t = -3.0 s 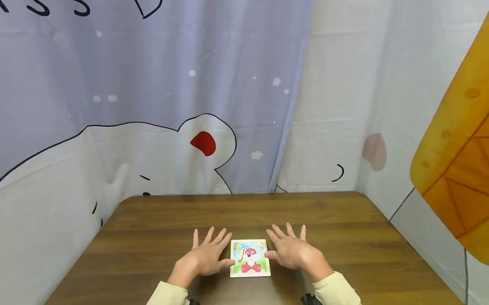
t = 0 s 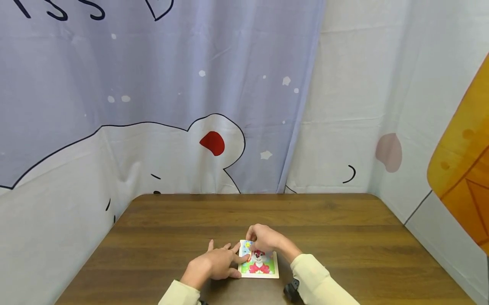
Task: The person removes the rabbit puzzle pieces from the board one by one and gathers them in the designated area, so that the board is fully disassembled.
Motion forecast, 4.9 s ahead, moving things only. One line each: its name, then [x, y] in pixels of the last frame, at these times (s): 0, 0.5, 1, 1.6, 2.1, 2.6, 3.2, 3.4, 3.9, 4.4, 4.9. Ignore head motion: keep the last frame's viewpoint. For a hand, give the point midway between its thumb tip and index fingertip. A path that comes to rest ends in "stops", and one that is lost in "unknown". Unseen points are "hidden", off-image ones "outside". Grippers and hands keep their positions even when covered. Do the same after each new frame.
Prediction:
blue corner puzzle piece with yellow sun: [248, 246] [259, 238] [289, 249] [289, 244] stops
right hand: [247, 244] [256, 235] [285, 245] [285, 242] [287, 242] [287, 242] [288, 241] [287, 236] [256, 247] [253, 252] [251, 249]

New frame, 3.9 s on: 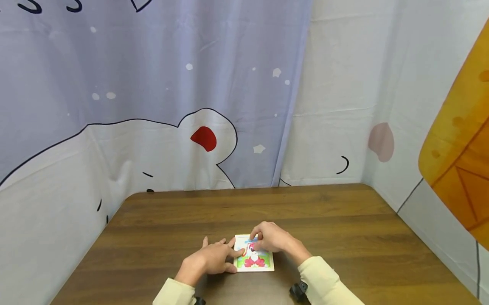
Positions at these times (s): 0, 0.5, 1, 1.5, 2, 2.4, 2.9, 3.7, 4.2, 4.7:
blue and pink rabbit forehead puzzle piece: [251, 242] [253, 242] [252, 241] [252, 241] [252, 241] [251, 240] [254, 240] [270, 231] [300, 236] [301, 237]
right hand: [251, 242] [248, 247] [246, 244] [246, 243] [244, 242] [245, 241] [250, 242] [265, 229] [293, 233] [296, 234]

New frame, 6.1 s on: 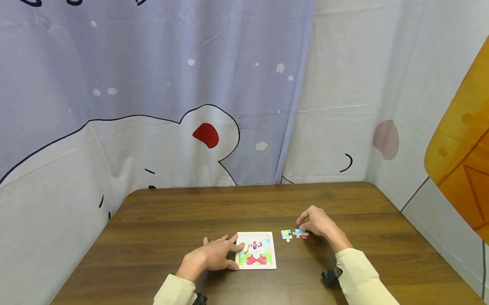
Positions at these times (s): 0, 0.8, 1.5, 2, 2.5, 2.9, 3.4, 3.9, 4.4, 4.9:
pale yellow and blue corner puzzle piece: [265, 239] [265, 239] [265, 239] [265, 238] [264, 237] [263, 237] [269, 231] [299, 224] [316, 228] [316, 231]
right hand: [295, 227] [260, 240] [260, 241] [260, 242] [259, 238] [259, 237] [265, 229] [291, 219] [308, 225] [310, 229]

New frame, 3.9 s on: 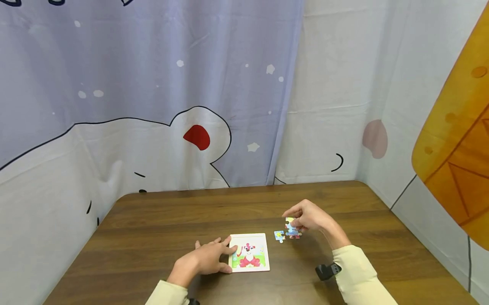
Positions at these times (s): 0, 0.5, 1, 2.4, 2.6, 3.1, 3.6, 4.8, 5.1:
pale yellow and blue corner puzzle piece: [291, 225] [308, 228] [308, 231] stops
right hand: [284, 220] [301, 225] [302, 229] [300, 223] [283, 227] [245, 244] [240, 245] stops

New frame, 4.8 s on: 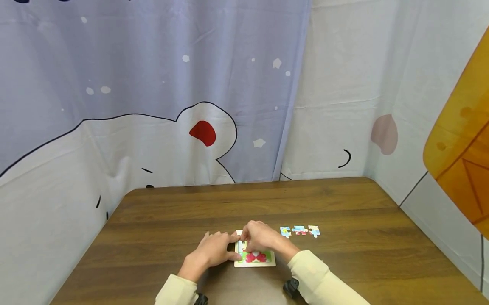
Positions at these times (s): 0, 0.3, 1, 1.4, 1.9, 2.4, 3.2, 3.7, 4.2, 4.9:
light blue rabbit ear puzzle piece: [243, 246] [243, 245] [286, 235] [289, 242] stops
right hand: [244, 245] [244, 244] [282, 233] [285, 240] [286, 242] [285, 242] [269, 238] [250, 248] stops

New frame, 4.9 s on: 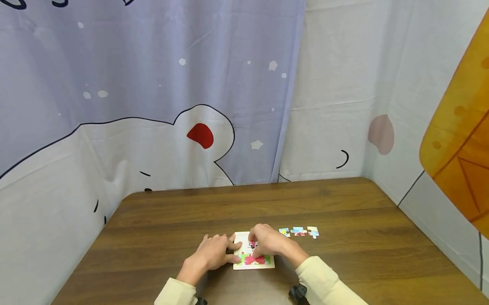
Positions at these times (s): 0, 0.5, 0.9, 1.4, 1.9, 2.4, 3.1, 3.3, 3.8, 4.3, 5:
pink and white rabbit face puzzle piece: [254, 247] [253, 244] [253, 244] [253, 243] [274, 236] [300, 236] [305, 243] [303, 243] [303, 243] [303, 243] [303, 247]
right hand: [249, 249] [249, 245] [250, 242] [250, 241] [269, 231] [294, 231] [298, 241] [298, 241] [299, 241] [298, 242] [282, 235]

